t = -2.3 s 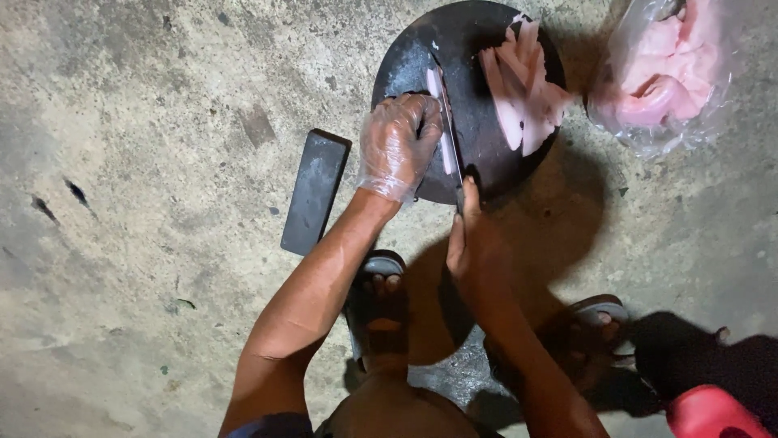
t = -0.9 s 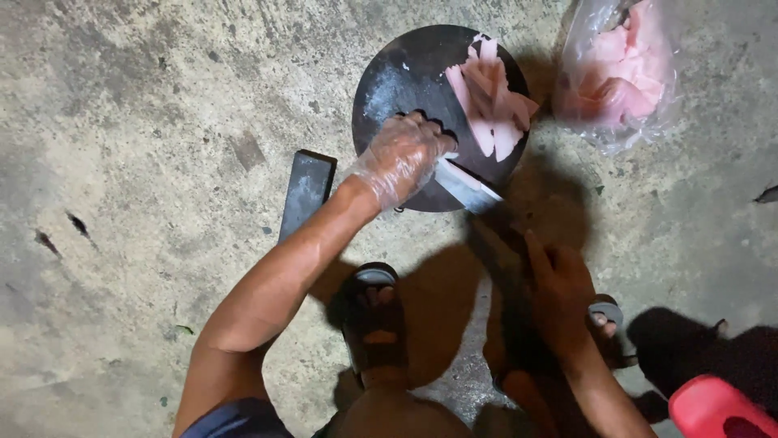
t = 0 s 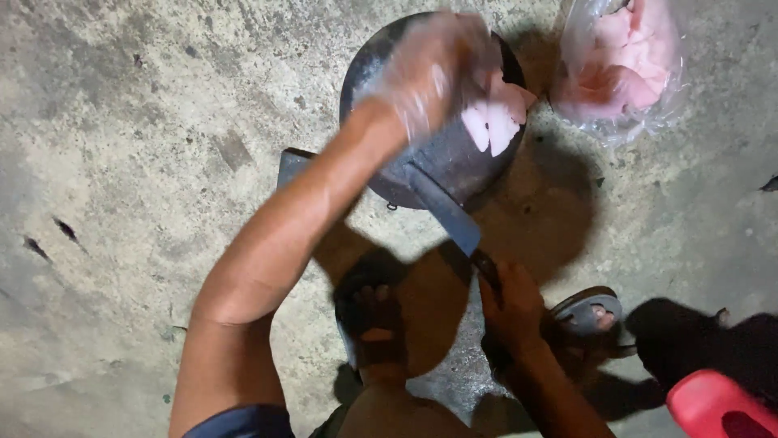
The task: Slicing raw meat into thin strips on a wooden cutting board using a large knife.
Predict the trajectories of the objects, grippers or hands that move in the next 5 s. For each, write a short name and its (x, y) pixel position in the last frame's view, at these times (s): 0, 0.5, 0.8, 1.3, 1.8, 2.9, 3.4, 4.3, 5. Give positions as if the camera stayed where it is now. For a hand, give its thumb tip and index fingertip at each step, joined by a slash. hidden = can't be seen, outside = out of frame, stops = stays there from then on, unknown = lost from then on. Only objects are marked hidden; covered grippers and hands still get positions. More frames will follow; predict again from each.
large knife: (452, 221) (445, 232) (462, 225) (501, 202) (459, 209) (456, 171) (447, 180) (439, 173) (422, 131)
pink meat strip: (500, 129) (511, 142) (490, 138) (430, 151) (421, 139) (418, 134) (418, 133) (415, 129) (413, 122)
left hand: (487, 86)/(499, 72) (496, 67)/(503, 77) (514, 76)/(533, 78) (432, 140)/(428, 129) (407, 105)/(397, 111) (404, 128)/(404, 112) (415, 130)/(404, 106) stops
right hand: (483, 278)/(490, 263) (474, 286)/(480, 271) (483, 282)/(492, 276) (501, 260)/(506, 242) (467, 272)/(478, 253) (473, 238)/(484, 205) (460, 242)/(461, 208) (458, 244)/(456, 215) (449, 206)/(442, 170)

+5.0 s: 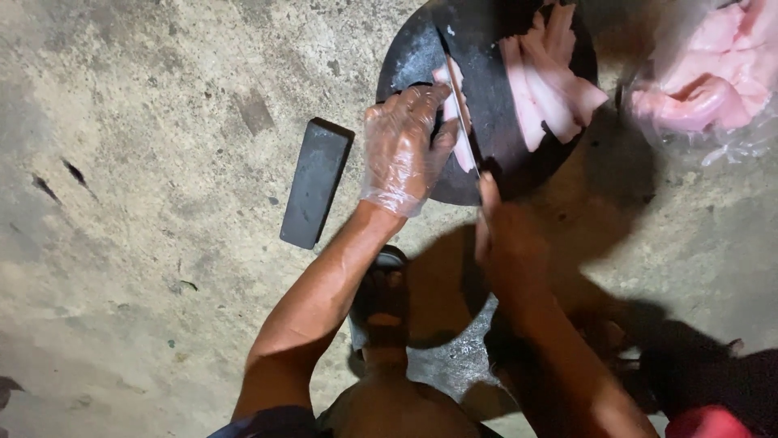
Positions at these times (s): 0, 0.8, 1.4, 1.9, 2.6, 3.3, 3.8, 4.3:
large knife: (464, 128) (528, 202) (480, 208) (470, 167) (506, 185) (494, 182) (470, 169) (469, 168)
pink meat strip: (457, 117) (464, 139) (456, 125) stops
small curled meat offcut: hidden (504, 161) (508, 156) (508, 156) (516, 144) (508, 145) stops
left hand: (453, 123)/(447, 92) (466, 143)/(470, 122) (456, 172)/(462, 141) (467, 172)/(466, 147) (457, 159)/(458, 145) (447, 36)/outside (451, 128)/(447, 109) (451, 126)/(448, 113)
right hand: (480, 214)/(481, 176) (542, 290)/(566, 256) (479, 284)/(500, 254) (470, 246)/(484, 210) (501, 262)/(525, 229) (499, 262)/(520, 225) (477, 246)/(486, 211) (476, 248)/(483, 214)

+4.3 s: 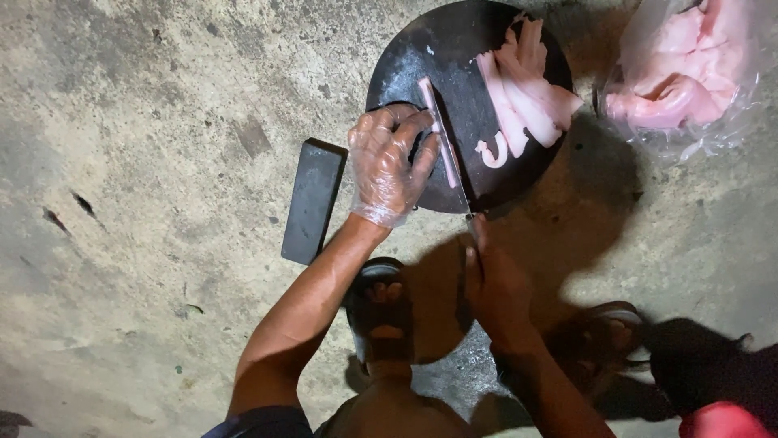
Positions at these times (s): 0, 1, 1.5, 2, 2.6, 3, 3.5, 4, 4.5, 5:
large knife: (458, 176) (454, 168) (449, 155) (448, 149) (451, 145) (450, 139) (448, 127) (450, 125) (449, 136) (456, 177)
left hand: (436, 137)/(432, 125) (431, 134)/(429, 121) (428, 137)/(427, 130) (430, 135)/(428, 125) (422, 77)/(425, 63) (417, 78)/(420, 84) (417, 70)/(420, 70) (415, 89)/(420, 81) (415, 80)/(425, 56) (416, 82)/(421, 73)
right hand: (471, 253)/(475, 219) (465, 243)/(468, 209) (453, 240)/(461, 198) (448, 233)/(453, 186) (457, 237)/(463, 192) (454, 230)/(460, 193) (449, 220)/(458, 168) (454, 217)/(462, 170) (451, 228)/(460, 179) (463, 261)/(467, 223)

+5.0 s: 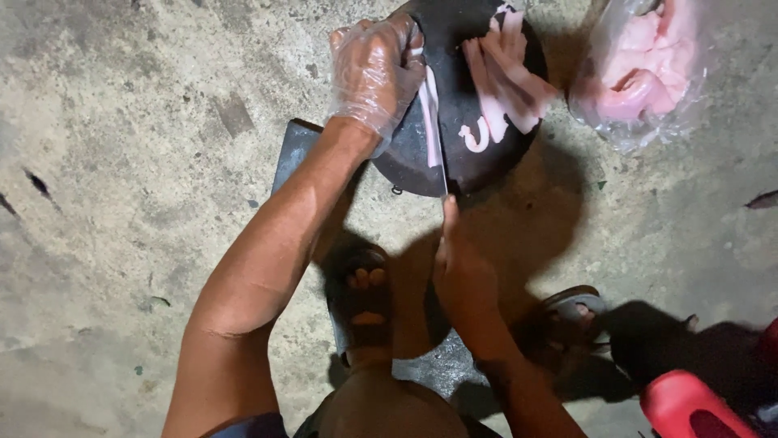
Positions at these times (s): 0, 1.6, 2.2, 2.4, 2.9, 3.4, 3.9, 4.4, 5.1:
large knife: (441, 158) (466, 201) (488, 193) (504, 195) (538, 201) (528, 197) (528, 192) (478, 188) (468, 191)
pink meat strip: (430, 109) (459, 122) (445, 92) hidden hidden hidden hidden hidden hidden
pink meat strip: (485, 92) (485, 92) (485, 92) (485, 92) (485, 92) (495, 97) (501, 151) (445, 129) (446, 126)
left hand: (406, 63)/(412, 53) (465, 154)/(465, 102) (469, 96)/(473, 50) outside (488, 87)/(471, 30) (500, 95)/(478, 82) (506, 163)/(521, 136) (440, 103)/(437, 88) (430, 104)/(432, 91)
right hand: (447, 241)/(452, 203) (472, 254)/(477, 231) (487, 263)/(485, 242) (495, 266)/(499, 241) (513, 266)/(510, 257) (504, 261)/(507, 243) (504, 257)/(513, 232) (475, 254)/(489, 227) (466, 261)/(479, 225)

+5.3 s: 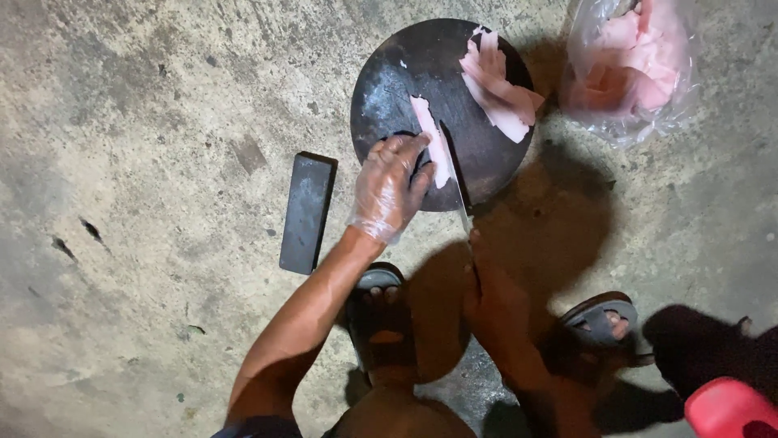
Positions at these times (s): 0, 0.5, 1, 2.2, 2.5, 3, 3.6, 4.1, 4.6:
large knife: (461, 204) (464, 198) (469, 203) (451, 206) (452, 205) (447, 189) (447, 169) (465, 214) (475, 199)
pink meat strip: (432, 141) (434, 141) (432, 137) (430, 136) (429, 132) (428, 132) (424, 131) (420, 120) (430, 140)
left hand: (430, 171)/(427, 144) (417, 132)/(424, 104) (437, 188)/(436, 167) (438, 164)/(431, 134) (436, 166)/(432, 135) (437, 165)/(432, 138) (430, 161)/(430, 141) (444, 183)/(469, 166) (438, 73)/(436, 55)
right hand: (467, 269)/(473, 234) (470, 263)/(478, 230) (474, 267)/(483, 230) (453, 285)/(463, 240) (459, 276)/(458, 241) (453, 254)/(454, 221) (465, 243)/(464, 204) (485, 260)/(488, 234) (481, 266)/(490, 242)

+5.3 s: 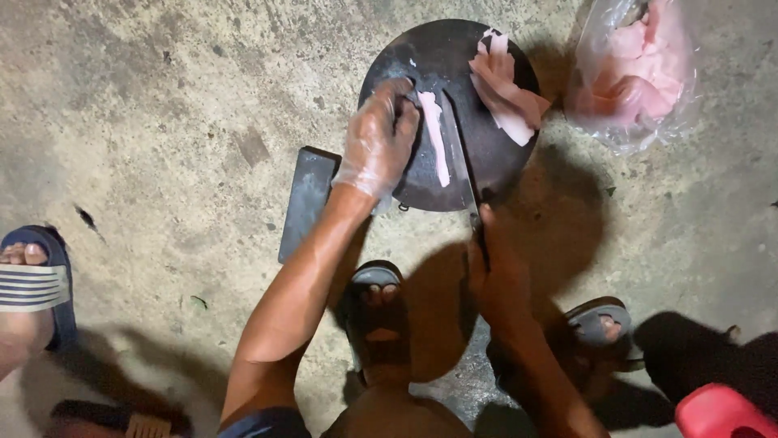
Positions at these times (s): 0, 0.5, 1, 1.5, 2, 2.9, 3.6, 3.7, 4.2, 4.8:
large knife: (466, 176) (455, 180) (454, 179) (453, 178) (450, 167) (446, 147) (448, 171) (448, 177) (453, 206) (471, 258)
left hand: (407, 108)/(409, 84) (427, 137)/(426, 116) (430, 134)/(428, 114) (428, 133)/(428, 114) (428, 130)/(430, 114) (424, 123)/(428, 124) (416, 119)/(424, 120) (417, 119)/(426, 113) (416, 116)/(418, 128) (435, 151)/(428, 110)
right hand: (472, 245)/(483, 209) (466, 243)/(469, 209) (465, 249)/(467, 213) (464, 246)/(464, 208) (460, 235)/(459, 199) (455, 222)/(456, 181) (454, 241)/(460, 213) (456, 249)/(461, 220) (465, 286)/(466, 256) (478, 319)/(493, 278)

